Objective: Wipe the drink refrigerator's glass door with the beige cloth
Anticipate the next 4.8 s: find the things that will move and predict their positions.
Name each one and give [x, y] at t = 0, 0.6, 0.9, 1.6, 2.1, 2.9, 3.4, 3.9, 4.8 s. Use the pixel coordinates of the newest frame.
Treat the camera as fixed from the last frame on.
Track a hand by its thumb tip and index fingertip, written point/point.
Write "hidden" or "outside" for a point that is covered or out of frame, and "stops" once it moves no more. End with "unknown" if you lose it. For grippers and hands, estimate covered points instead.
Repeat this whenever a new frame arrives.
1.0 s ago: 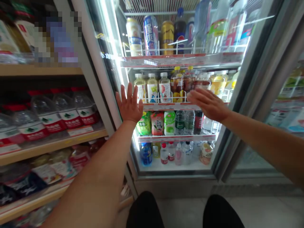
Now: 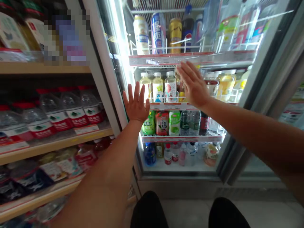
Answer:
beige cloth: [180, 74] [155, 82] [146, 62] [174, 72] [184, 74] [192, 82] [178, 73] [167, 80] [190, 95]
right hand: [186, 83]/[175, 69] [162, 86]/[144, 78] [153, 76]/[137, 61] [181, 82]/[165, 75] [193, 84]/[178, 75] [197, 90]/[186, 80] [182, 83]/[173, 70] [174, 88]/[161, 76] [197, 99]/[186, 91]

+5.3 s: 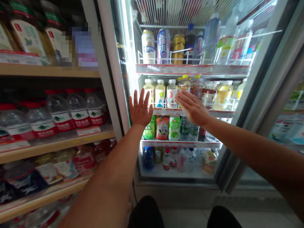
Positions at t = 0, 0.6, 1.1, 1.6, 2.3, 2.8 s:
beige cloth: [180, 99] [165, 92] [203, 88] [214, 104] [190, 137] [165, 125]
right hand: [186, 102]/[177, 93] [173, 97]/[162, 86] [205, 97]/[203, 84] [218, 113]/[218, 103] [194, 140]/[185, 138] [172, 131]/[161, 125]

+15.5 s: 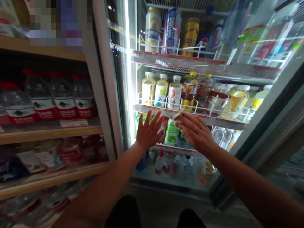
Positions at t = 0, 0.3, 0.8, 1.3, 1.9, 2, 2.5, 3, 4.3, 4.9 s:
beige cloth: [179, 118] [173, 125] [181, 101] [185, 83] [177, 106] [188, 94] [194, 96] [195, 106] [185, 100] [189, 123]
left hand: [164, 129]/[164, 116] [162, 126]/[164, 113] [159, 109]/[159, 93] stops
right hand: [184, 130]/[176, 123] [182, 129]/[172, 123] [183, 118]/[174, 109] [180, 106]/[171, 95] [179, 115]/[170, 104] [186, 109]/[182, 94] [193, 110]/[187, 98] [198, 110]/[192, 98] [184, 113]/[178, 102] [196, 126]/[188, 118]

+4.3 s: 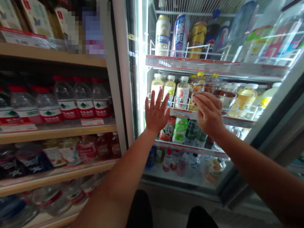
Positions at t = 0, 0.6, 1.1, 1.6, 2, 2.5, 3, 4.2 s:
beige cloth: [196, 99] [198, 120] [210, 106] [175, 94] [157, 92] [171, 87] [181, 76] [150, 82]
right hand: [194, 112]/[190, 101] [205, 124]/[198, 115] [208, 120]/[205, 110] [181, 101]/[171, 91] [163, 95]/[157, 77] [208, 108]/[216, 90] [209, 108]/[216, 92] [209, 109]/[214, 92]

